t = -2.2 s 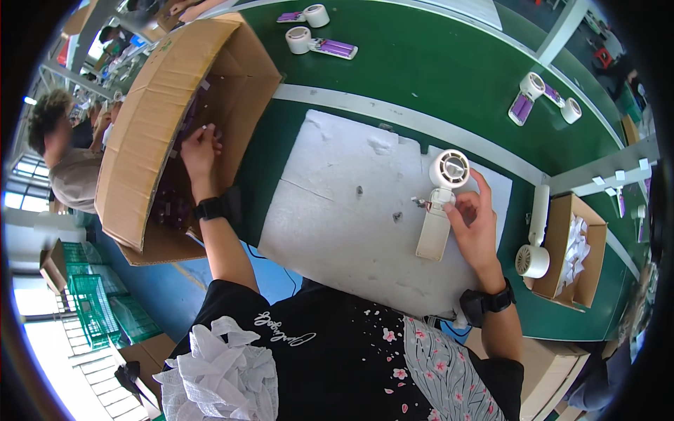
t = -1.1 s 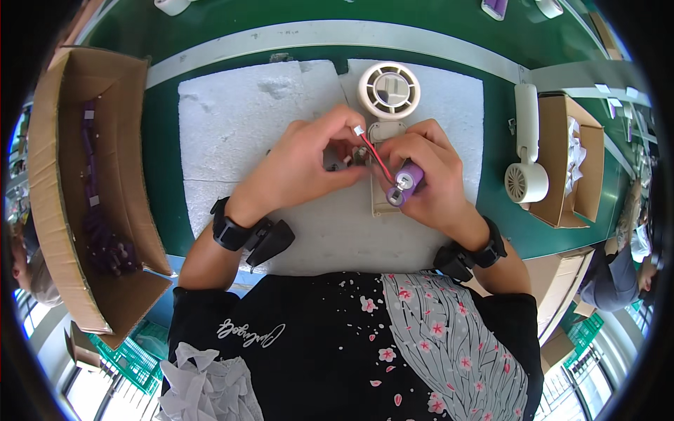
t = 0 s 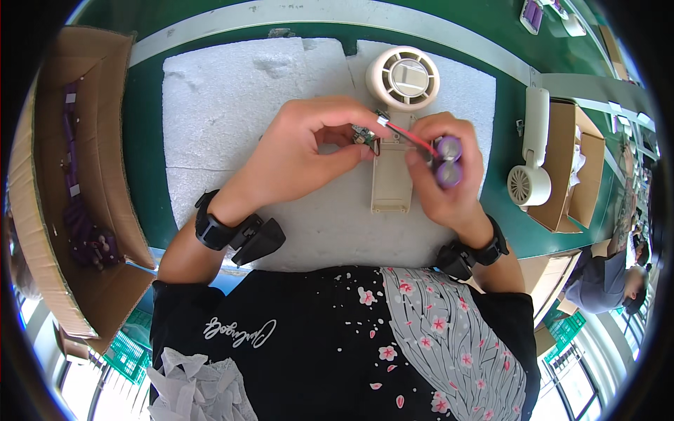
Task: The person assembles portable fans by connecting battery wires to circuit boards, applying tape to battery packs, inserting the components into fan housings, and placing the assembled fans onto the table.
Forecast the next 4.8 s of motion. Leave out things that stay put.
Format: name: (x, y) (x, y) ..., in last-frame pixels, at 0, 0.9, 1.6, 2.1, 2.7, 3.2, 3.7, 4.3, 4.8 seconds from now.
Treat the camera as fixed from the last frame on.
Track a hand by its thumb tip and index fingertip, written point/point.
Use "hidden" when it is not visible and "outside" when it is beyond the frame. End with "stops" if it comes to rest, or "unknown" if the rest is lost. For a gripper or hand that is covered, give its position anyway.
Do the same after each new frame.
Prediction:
purple battery pack: (448, 161) (430, 177) (427, 174) (429, 173) (426, 169) (422, 165) stops
small green circuit board: (364, 136) (368, 120) (364, 125) (368, 125) (371, 134) (377, 134) (387, 130) (394, 134) (395, 133)
left hand: (356, 152)/(380, 134) (372, 151)/(379, 139) (360, 151)/(380, 115) (361, 153)/(377, 126) (353, 152)/(390, 120) (350, 150)/(392, 117) (355, 143)/(380, 112) (355, 141)/(379, 125) (365, 144)/(380, 130)
right hand: (402, 159)/(416, 141) (400, 154)/(402, 146) (392, 158)/(393, 150) (393, 157)/(395, 150) (396, 163)/(391, 150) (392, 151)/(401, 118) (384, 148)/(396, 119) (386, 148)/(393, 115) (390, 149)/(396, 117)

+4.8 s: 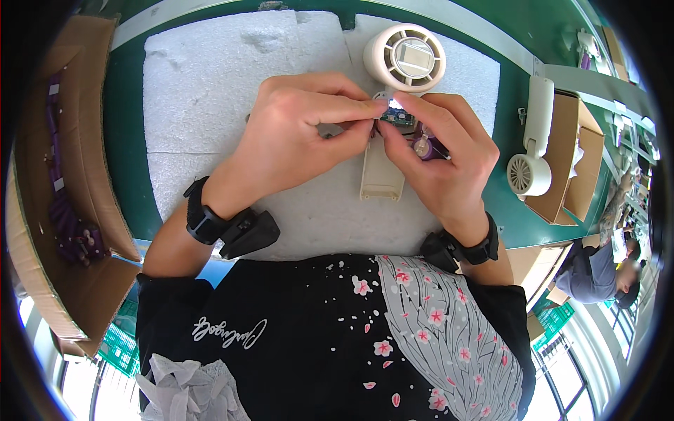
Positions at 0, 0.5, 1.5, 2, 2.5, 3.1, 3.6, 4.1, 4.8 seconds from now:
white handheld fan housing: (396, 101) (394, 84) (396, 92) (393, 86) (393, 77) (383, 76) (382, 61) (375, 65) (362, 68)
purple battery pack: (430, 146) (436, 159) (441, 145) (443, 152) (420, 129) (426, 126) (419, 138) (410, 185) (383, 171)
small green circuit board: (395, 114) (390, 126) (394, 123) (383, 121) (375, 115) (371, 112) (363, 95) (370, 103) (375, 102)
white tape backing paper: hidden hidden hidden hidden (430, 138) (515, 132) hidden hidden hidden
left hand: (363, 124)/(380, 109) (357, 132)/(390, 107) (354, 128)/(395, 119) (356, 135)/(393, 115) (343, 127)/(378, 107) (348, 119)/(377, 101) (332, 110)/(366, 85) (341, 119)/(373, 91) (346, 119)/(375, 92)
right hand: (390, 130)/(398, 96) (399, 141)/(405, 119) (402, 136)/(416, 117) (425, 175)/(420, 117) (441, 137)/(444, 121) (525, 134)/(528, 126) (411, 147)/(408, 106) (423, 229)/(388, 120) (395, 215)/(383, 136)

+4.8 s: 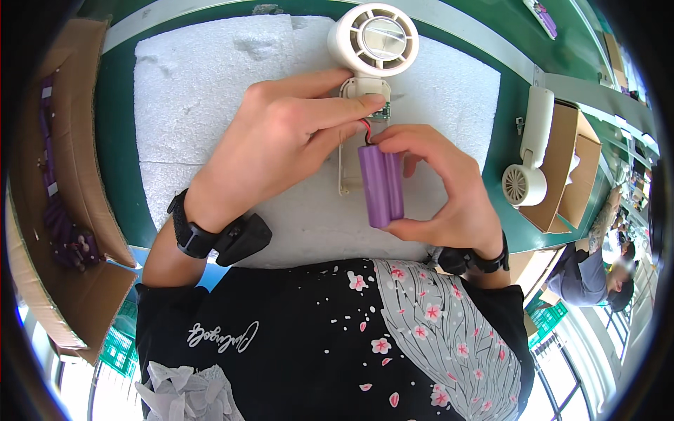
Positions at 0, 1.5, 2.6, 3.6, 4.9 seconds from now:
white handheld fan housing: (368, 91) (370, 88) (552, 22) stops
purple battery pack: (381, 185) (365, 157) (548, 34) stops
white handheld fan housing: hidden hidden hidden outside (372, 115)
left hand: (344, 127)/(375, 100) (348, 145)/(378, 94) (316, 47)/outside (327, 65)/(296, 60) (62, 110)/(63, 107)
right hand: (391, 223)/(381, 145) (370, 184)/(367, 119) (410, 111)/(416, 70) (411, 108)/(418, 78) (414, 102)/(423, 71)

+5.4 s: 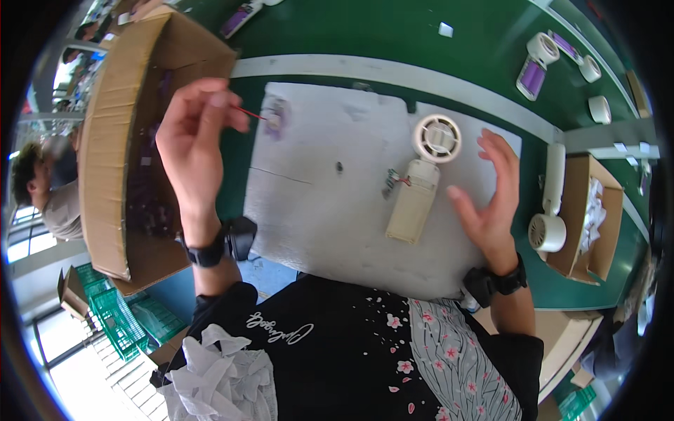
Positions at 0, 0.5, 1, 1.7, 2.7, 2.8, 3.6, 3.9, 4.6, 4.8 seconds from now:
purple battery pack: (275, 119) (465, 199) (443, 221) (437, 224) (462, 212) (464, 211) (451, 222) (455, 220) (452, 220) (459, 219)
small green circuit board: (391, 182) (391, 182) (405, 183) (401, 188) (401, 190) (400, 189) (417, 174) (407, 180) (416, 175) (422, 183)
left hand: (222, 98)/(227, 84) (390, 177)/(394, 150) (401, 202)/(411, 180) (396, 195)/(416, 185) (397, 200)/(407, 193) (398, 200)/(408, 193) (399, 197)/(417, 183) (397, 195)/(423, 171) (401, 189)/(420, 165) (397, 193)/(424, 170)
right hand: (450, 182)/(477, 140) (436, 194)/(455, 180) (429, 197)/(443, 192) (425, 209)/(429, 199) (424, 219)/(439, 200) (424, 220)/(440, 202) (426, 207)/(424, 198) stops

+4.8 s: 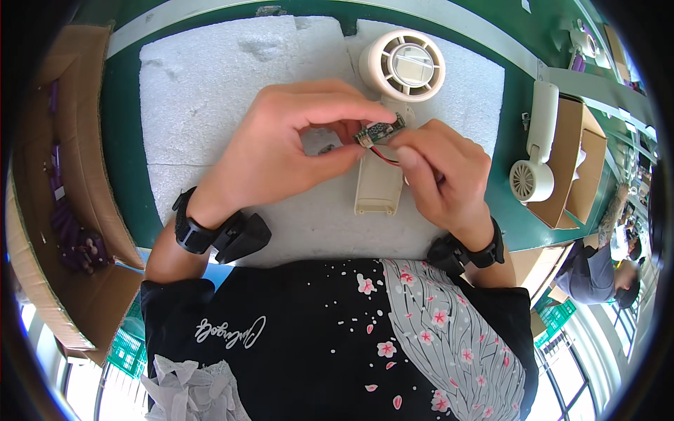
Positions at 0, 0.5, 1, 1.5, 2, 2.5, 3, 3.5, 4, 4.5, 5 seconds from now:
white handheld fan housing: (392, 114) (392, 114) (392, 115) (391, 116) (393, 116) (394, 115) (395, 116) (394, 115) (395, 115) (380, 98) (373, 92)
purple battery pack: (436, 177) (436, 164) (433, 159) (442, 163) (437, 165) (440, 166) (436, 167) (442, 160) (437, 156) (437, 162) (438, 133)
small green circuit board: (380, 131) (390, 129) (397, 129) (393, 130) (388, 135) (390, 136) (389, 136) (392, 134) (389, 140) (385, 119) (372, 115)
left hand: (348, 150)/(386, 118) (349, 146)/(384, 115) (350, 138)/(383, 121) (368, 154)/(389, 115) (368, 151)/(383, 120) (370, 148)/(382, 122) (367, 151)/(380, 122) (363, 145)/(392, 123) (364, 146)/(401, 123) (350, 124)/(387, 109) (336, 128)/(380, 107)
right hand: (392, 164)/(389, 149) (390, 149)/(405, 113) (389, 144)/(399, 108) (402, 144)/(408, 115) (399, 149)/(399, 128) (400, 147)/(400, 127) (399, 145)/(401, 127) (400, 140)/(407, 121) (395, 145)/(417, 132) (416, 186)/(422, 114) (443, 145)/(447, 117)

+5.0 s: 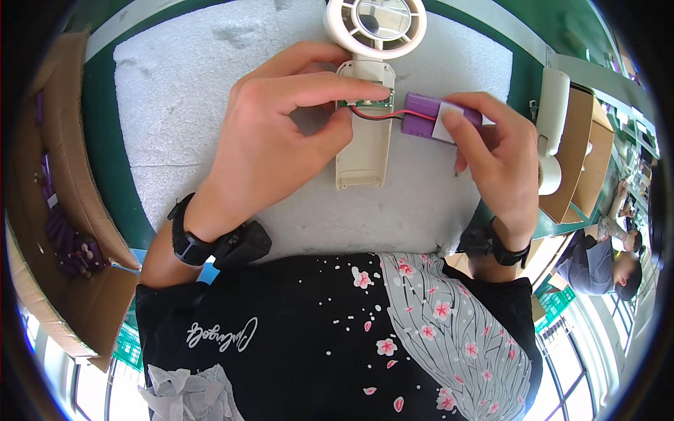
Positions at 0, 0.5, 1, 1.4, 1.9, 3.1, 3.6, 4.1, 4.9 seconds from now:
purple battery pack: (439, 119) (433, 112) (432, 112) (431, 110) (421, 98) (428, 92) (428, 92) (428, 92) (416, 105)
small green circuit board: (366, 101) (367, 102) (366, 101) (369, 97) (373, 85) (367, 85) stops
white tape backing paper: (447, 122) (443, 109) (442, 107) (441, 104) (432, 91) hidden hidden hidden hidden
left hand: (327, 116)/(375, 92) (326, 114)/(374, 90) (327, 114)/(375, 93) (328, 110)/(374, 90) (341, 95)/(382, 74) (337, 98)/(369, 73) (333, 98)/(367, 71) (338, 99)/(371, 72) (334, 103)/(372, 75)
right hand: (446, 133)/(449, 102) (449, 129)/(453, 119) (451, 128)/(457, 123) (446, 127)/(453, 120) (444, 109)/(449, 101) (481, 384)/(506, 361) (447, 378)/(495, 362) (396, 369)/(476, 362) (420, 120)/(424, 95)

